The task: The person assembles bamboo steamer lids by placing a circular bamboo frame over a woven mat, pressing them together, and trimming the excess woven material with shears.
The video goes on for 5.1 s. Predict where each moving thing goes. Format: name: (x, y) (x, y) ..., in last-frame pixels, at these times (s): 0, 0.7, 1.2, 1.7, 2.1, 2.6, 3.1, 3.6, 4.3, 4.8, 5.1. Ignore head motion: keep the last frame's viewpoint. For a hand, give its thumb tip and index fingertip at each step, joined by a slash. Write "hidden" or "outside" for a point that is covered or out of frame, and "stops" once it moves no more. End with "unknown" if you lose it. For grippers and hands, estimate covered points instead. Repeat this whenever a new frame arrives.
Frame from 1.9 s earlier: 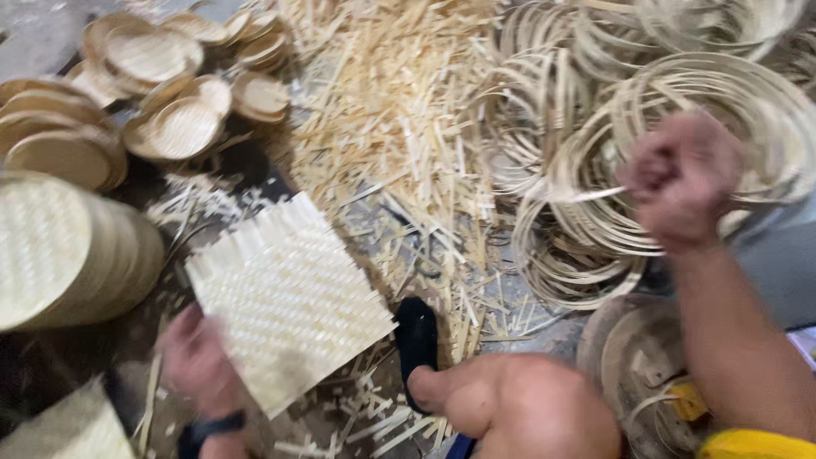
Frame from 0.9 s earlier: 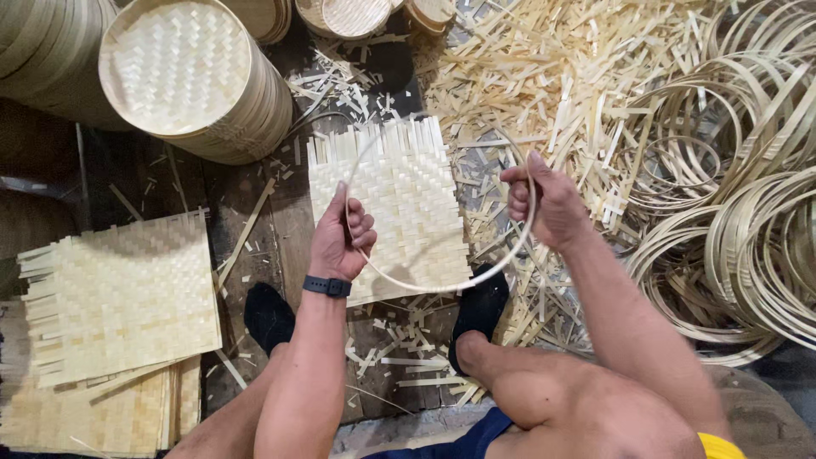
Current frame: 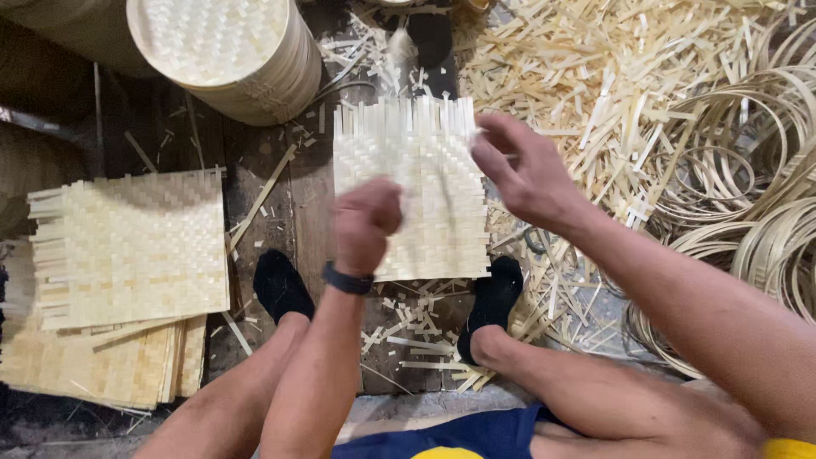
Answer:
thin bamboo hoop: (427, 166) (409, 186) (416, 172) (405, 202) (404, 201) (404, 198) (405, 201) (402, 203) (406, 193) (408, 198) (407, 207)
woven bamboo mat: (412, 191) (412, 191) (412, 191) (412, 191) (412, 191) (412, 191) (412, 191) (412, 191) (407, 175) (409, 191) (407, 202)
left hand: (375, 184)/(385, 221) (310, 178)/(328, 199) (319, 193)/(334, 218) (342, 208)/(336, 206) (341, 211)/(335, 205) (341, 208)/(334, 202) (344, 208)/(337, 205) (341, 189)/(329, 176) (397, 134)/(394, 138) (402, 136)/(392, 146) (400, 140)/(387, 152)
right hand: (479, 146)/(484, 123) (491, 149)/(470, 158) (509, 153)/(490, 165) (464, 193)/(467, 172) (460, 191)/(469, 183) (461, 187)/(471, 181) (462, 188)/(471, 183) (413, 218)/(427, 179) (383, 230)/(383, 195) (422, 129)/(425, 134) (433, 137)/(436, 161)

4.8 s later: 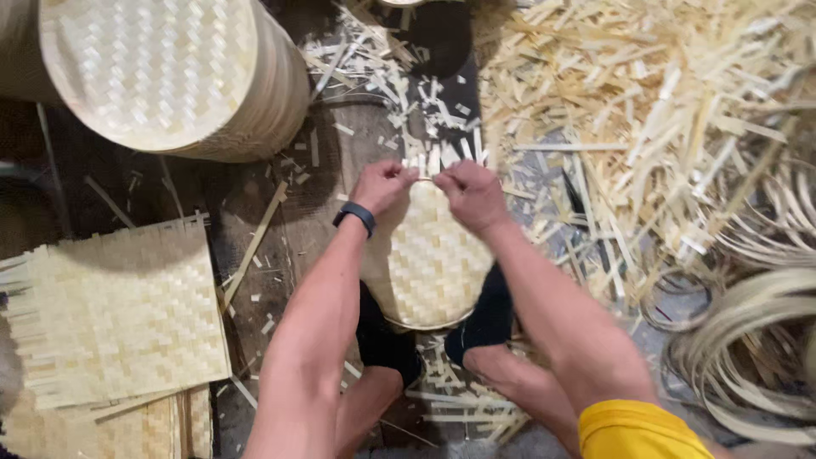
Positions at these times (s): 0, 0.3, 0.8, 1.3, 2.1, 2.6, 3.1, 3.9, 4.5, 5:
thin bamboo hoop: (427, 252) (426, 256) (424, 256) (431, 262) (399, 240) (400, 280) (400, 274) (415, 275) (429, 270) (430, 274)
woven bamboo mat: (427, 247) (426, 252) (426, 253) (431, 259) (398, 233) (400, 280) (399, 273) (418, 271) (428, 269) (430, 276)
round wooden mold with block handle: hidden hidden hidden hidden (423, 287) (400, 280) (400, 273) (414, 270) (431, 268) (432, 272)
metal shears: (580, 227) (580, 227) (580, 227) (580, 227) (580, 227) (580, 227) (580, 227) (574, 269) (520, 272) (518, 250)
left hand: (417, 174)/(405, 182) (415, 174)/(399, 187) (413, 175)/(399, 191) (369, 206)/(369, 222) (386, 221)/(353, 219) (362, 343)/(370, 326) (442, 302)/(377, 240) (442, 296)/(397, 238) (450, 298)/(419, 228) (442, 309)/(435, 234)
right hand: (441, 175)/(445, 177) (454, 176)/(458, 198) (454, 178)/(461, 202) (387, 190)/(399, 193) (662, 263)/(665, 267) (557, 295)/(626, 254) (705, 152)/(687, 145) (556, 293)/(564, 284) (513, 279)/(535, 272) (515, 257)/(540, 245)

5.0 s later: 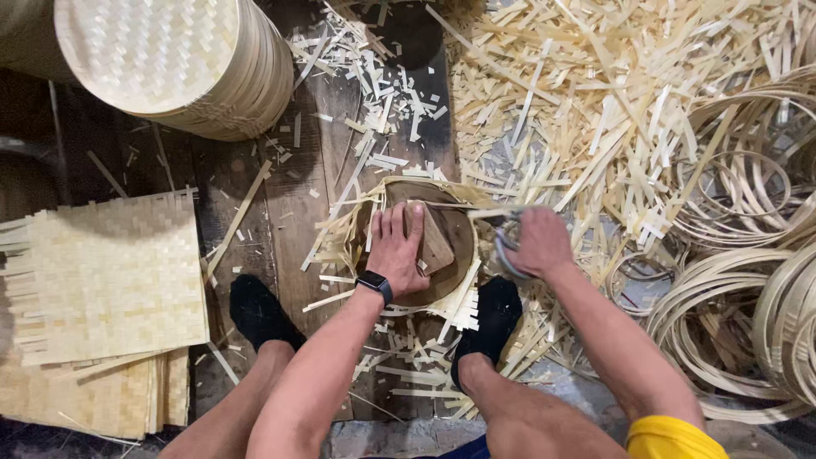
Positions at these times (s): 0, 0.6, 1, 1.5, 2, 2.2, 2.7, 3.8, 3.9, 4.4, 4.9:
thin bamboo hoop: (413, 245) (410, 250) (409, 250) (413, 260) (406, 260) (407, 258) (414, 259) (404, 257) (405, 257) (410, 263) (405, 265)
woven bamboo mat: (413, 247) (410, 252) (409, 250) (413, 257) (406, 259) (407, 258) (414, 259) (404, 255) (405, 255) (410, 262) (405, 265)
round wooden mold with block handle: (414, 242) (412, 249) (410, 250) (414, 258) (407, 260) (407, 258) (414, 259) (404, 257) (405, 257) (410, 263) (405, 265)
metal shears: (497, 222) (488, 218) (479, 216) (488, 224) (499, 220) (493, 223) (483, 229) (476, 217) (475, 215) (476, 220) (459, 219)
left hand: (424, 280)/(417, 204) (413, 293)/(432, 215) (447, 271)/(390, 217) (429, 300)/(419, 225) (432, 277)/(395, 222) (449, 269)/(398, 218) (433, 301)/(431, 234) (436, 284)/(410, 220) (436, 285)/(414, 220) (424, 307)/(438, 239) (443, 298)/(427, 224)
right hand: (501, 235)/(526, 225) (503, 233)/(520, 220) (489, 231)/(512, 216) (500, 230)/(516, 218) (509, 231)/(524, 227) (495, 238)/(521, 216) (493, 228)/(502, 211) (504, 229)/(513, 225) (495, 224)/(504, 220) (487, 216)/(495, 220) (492, 214)/(500, 212)

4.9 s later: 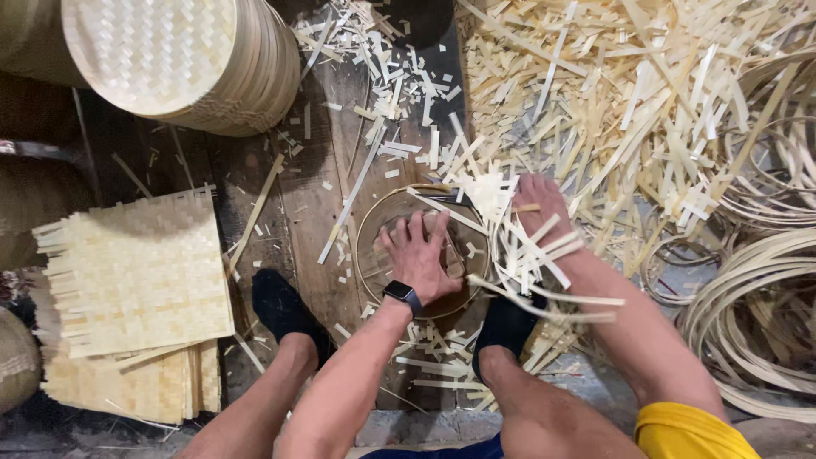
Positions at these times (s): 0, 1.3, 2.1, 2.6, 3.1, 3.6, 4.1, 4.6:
thin bamboo hoop: (422, 252) (423, 244) (426, 253) (427, 255) (428, 249) (431, 260) (425, 232) (419, 200)
woven bamboo mat: (422, 252) hidden hidden hidden hidden hidden hidden (414, 198)
round wooden mold with block handle: (422, 252) (426, 242) (442, 250) (440, 251) (429, 251) (417, 264) (416, 239) (420, 244)
metal shears: (478, 204) (592, 156) (606, 155) (582, 178) stops
left hand: (461, 285)/(444, 210) (448, 282)/(455, 232) (450, 250)/(409, 195) (439, 189)/(430, 186) (372, 221)/(366, 226) (369, 227)/(368, 227) (392, 278)/(390, 273) (400, 249)/(385, 216)
right hand: (514, 197)/(523, 195) (577, 169)/(594, 171) (588, 178)/(616, 189) (485, 233)/(491, 236) (512, 237)/(513, 233) (496, 256)/(496, 253) (480, 253)/(479, 265) (429, 245)/(479, 182)

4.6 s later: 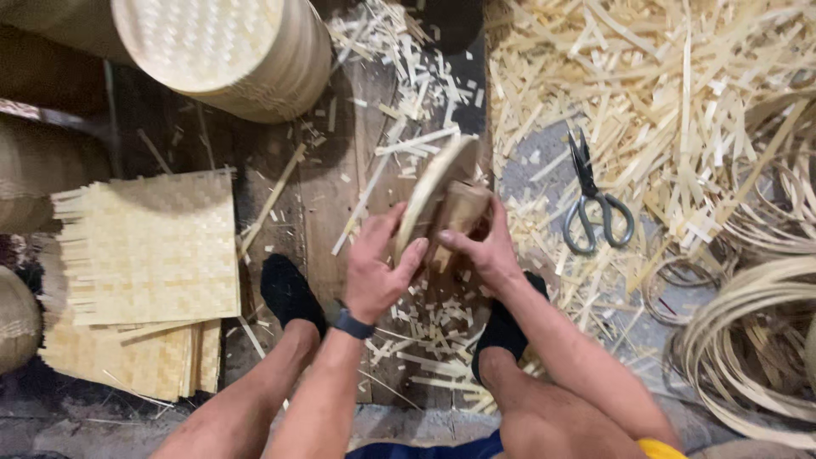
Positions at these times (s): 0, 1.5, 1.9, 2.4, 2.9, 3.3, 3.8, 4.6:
thin bamboo hoop: (433, 201) (356, 213) (414, 218) (449, 169) outside (205, 0) (238, 5) (238, 5)
woven bamboo mat: (428, 199) (355, 213) (415, 216) (443, 168) outside outside outside outside
round wooden mold with block handle: (453, 217) (452, 214) (371, 221) stops
woven bamboo mat: (150, 249) (150, 249) (150, 249) (150, 249) (150, 249) (150, 249) (150, 249) outside
left hand: (414, 243)/(402, 211) (270, 177)/(285, 175) (360, 166)/(363, 164) (451, 252)/(464, 226) (237, 82)/(253, 71) (230, 86)/(245, 67) (262, 208)/(198, 190) (78, 243)/(29, 229)
right hand: (441, 243)/(492, 189) (502, 248)/(470, 252) (499, 283)/(502, 280) (499, 278)/(501, 278) (500, 273)/(503, 274) (500, 271)/(503, 271) stops

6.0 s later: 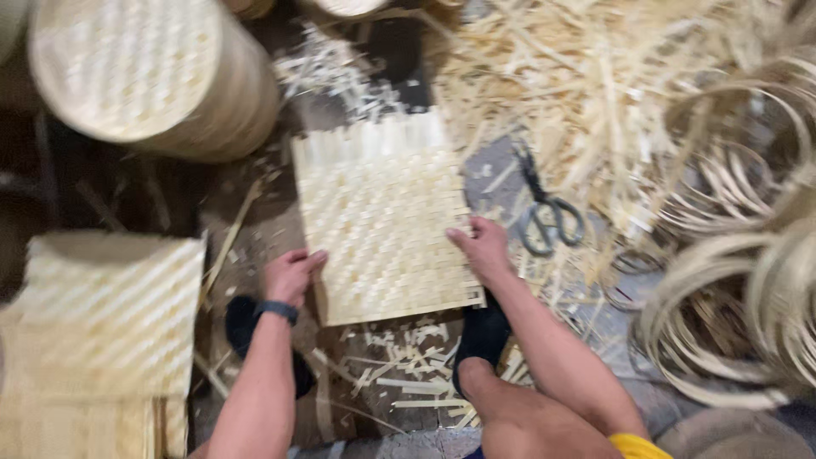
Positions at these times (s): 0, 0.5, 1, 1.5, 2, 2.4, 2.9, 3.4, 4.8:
woven bamboo mat: (386, 219) (370, 218) (368, 217) (388, 238) stops
thin bamboo hoop: hidden outside outside (804, 214) (371, 184) (394, 225) (424, 290) (420, 264) (369, 227)
left hand: (323, 256)/(315, 253) (322, 255)/(310, 254) (323, 247)/(313, 239) (437, 273)/(424, 241) (218, 229)/(262, 263) (278, 221)/(297, 240) (324, 228)/(332, 265) (301, 222)/(315, 254) (254, 232)/(277, 256)
right hand: (450, 235)/(456, 229) (539, 214)/(557, 196) outside outside (529, 115)/(535, 109) (511, 168)/(483, 189) (390, 206)/(436, 214) (461, 176)/(487, 213) (493, 215)/(495, 267)

